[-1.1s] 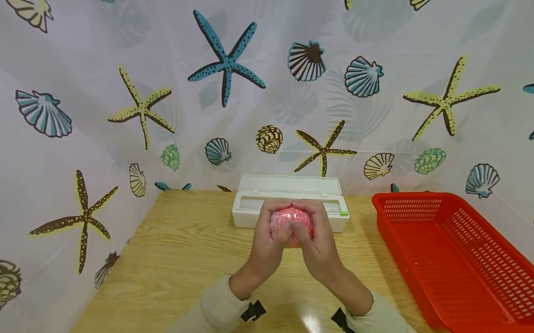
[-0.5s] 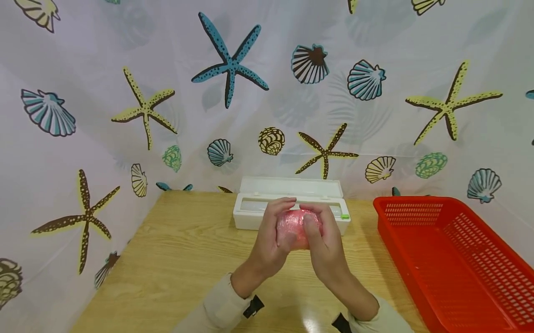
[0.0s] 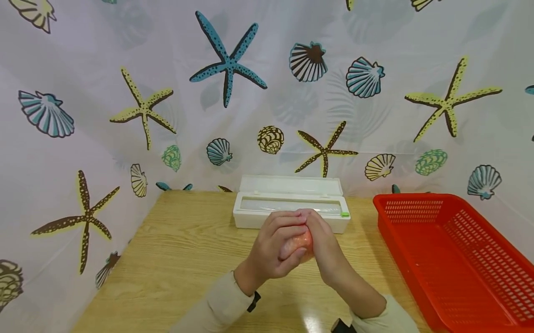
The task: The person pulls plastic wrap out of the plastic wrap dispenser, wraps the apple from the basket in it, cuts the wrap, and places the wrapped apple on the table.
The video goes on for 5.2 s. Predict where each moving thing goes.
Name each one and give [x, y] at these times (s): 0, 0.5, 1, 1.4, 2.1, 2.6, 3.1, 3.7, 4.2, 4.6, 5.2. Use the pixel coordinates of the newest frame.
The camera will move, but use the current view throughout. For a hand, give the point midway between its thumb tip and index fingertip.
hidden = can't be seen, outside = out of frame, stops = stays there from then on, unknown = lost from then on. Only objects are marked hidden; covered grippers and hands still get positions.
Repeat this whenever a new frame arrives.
plastic-wrapped red apple: [298, 241] [292, 226] [290, 228] [293, 226] [291, 220] [291, 227] [294, 233] [292, 235] [291, 234] [292, 237] [293, 241]
left hand: [304, 235] [291, 205] [290, 207] [297, 220] [291, 214] [289, 218] [285, 229] [282, 231] [284, 230] [287, 232] [288, 236]
right hand: [298, 212] [295, 205] [292, 208] [303, 201] [301, 205] [299, 222] [299, 228] [303, 232] [300, 229] [300, 232] [299, 235]

